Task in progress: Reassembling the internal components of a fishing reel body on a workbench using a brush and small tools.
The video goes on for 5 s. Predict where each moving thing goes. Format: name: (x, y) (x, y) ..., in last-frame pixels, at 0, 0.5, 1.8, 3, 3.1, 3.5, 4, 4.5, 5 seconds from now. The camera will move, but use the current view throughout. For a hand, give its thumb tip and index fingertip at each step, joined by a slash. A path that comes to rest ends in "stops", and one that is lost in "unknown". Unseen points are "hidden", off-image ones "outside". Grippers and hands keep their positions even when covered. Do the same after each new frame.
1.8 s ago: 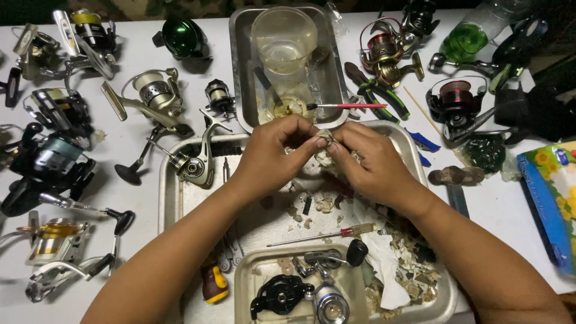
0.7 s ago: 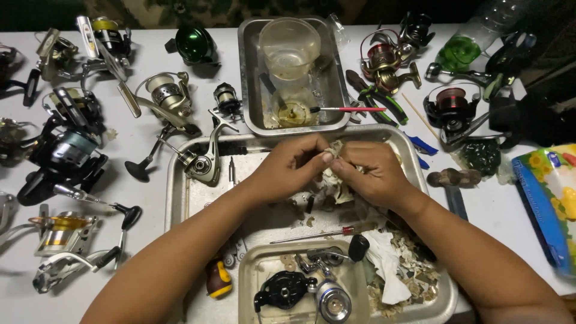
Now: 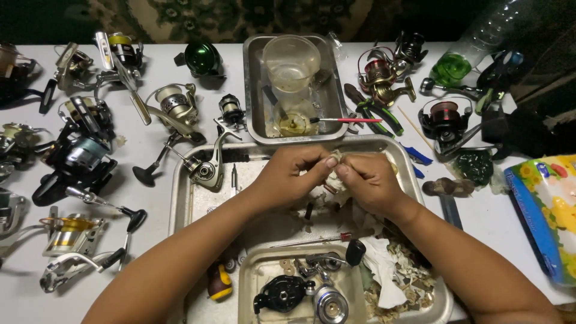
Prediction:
small metal washer: (336, 158) (326, 133) (321, 147) (320, 143) (319, 143) (329, 143) (327, 137) (322, 149) (322, 148)
crumpled dirty tissue: (335, 176) (325, 148) (321, 157) (320, 154) (318, 153) (321, 152) (320, 148) (318, 153) (317, 156)
left hand: (333, 157)/(332, 172) (319, 138)/(316, 136) (318, 146)/(311, 154) (314, 147)/(312, 124) (313, 145)/(310, 123) (318, 146)/(319, 124) (312, 140)/(317, 130) (320, 154)/(321, 127) (317, 151)/(315, 126)
right hand: (338, 162)/(355, 188) (332, 131)/(329, 142) (326, 149)/(323, 147) (330, 146)/(327, 140) (326, 146)/(324, 138) (334, 143)/(336, 141) (333, 147)/(333, 135) (325, 149)/(327, 133) (324, 153)/(323, 145)

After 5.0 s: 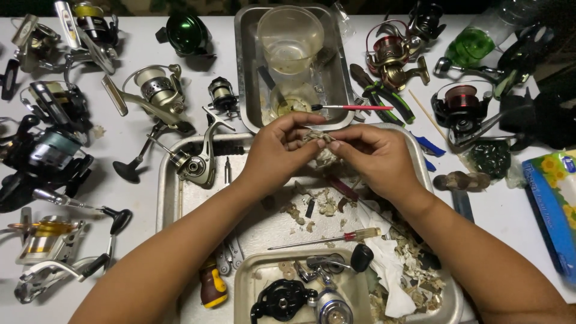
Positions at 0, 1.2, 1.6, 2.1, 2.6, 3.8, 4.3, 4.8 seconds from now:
crumpled dirty tissue: (322, 149) (326, 149) (336, 142) (333, 151) (331, 148) (329, 160) stops
left hand: (322, 144)/(320, 115) (317, 148)/(306, 101) (322, 151)/(322, 112) (325, 150)/(328, 122) (321, 144)/(327, 119) (324, 142)/(328, 126) (327, 143)/(328, 135) (323, 145)/(326, 126)
right hand: (329, 146)/(329, 137) (325, 148)/(326, 132) (351, 129)/(342, 132) (339, 135)/(339, 132) (337, 136)/(337, 134) (327, 146)/(330, 143) (325, 153)/(326, 145) (328, 147)/(323, 134)

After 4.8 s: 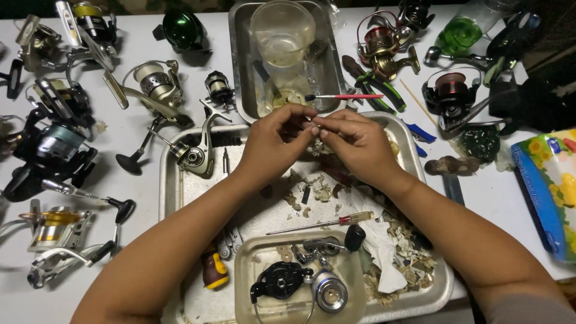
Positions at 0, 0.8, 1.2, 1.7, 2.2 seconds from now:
left hand: (314, 130)/(316, 112) (310, 122)/(317, 116) (314, 125)/(318, 116) (301, 121)/(303, 114) (306, 128)/(310, 116)
right hand: (319, 132)/(314, 119) (321, 137)/(324, 100) (319, 137)/(321, 101) (329, 131)/(321, 118) (330, 122)/(323, 110)

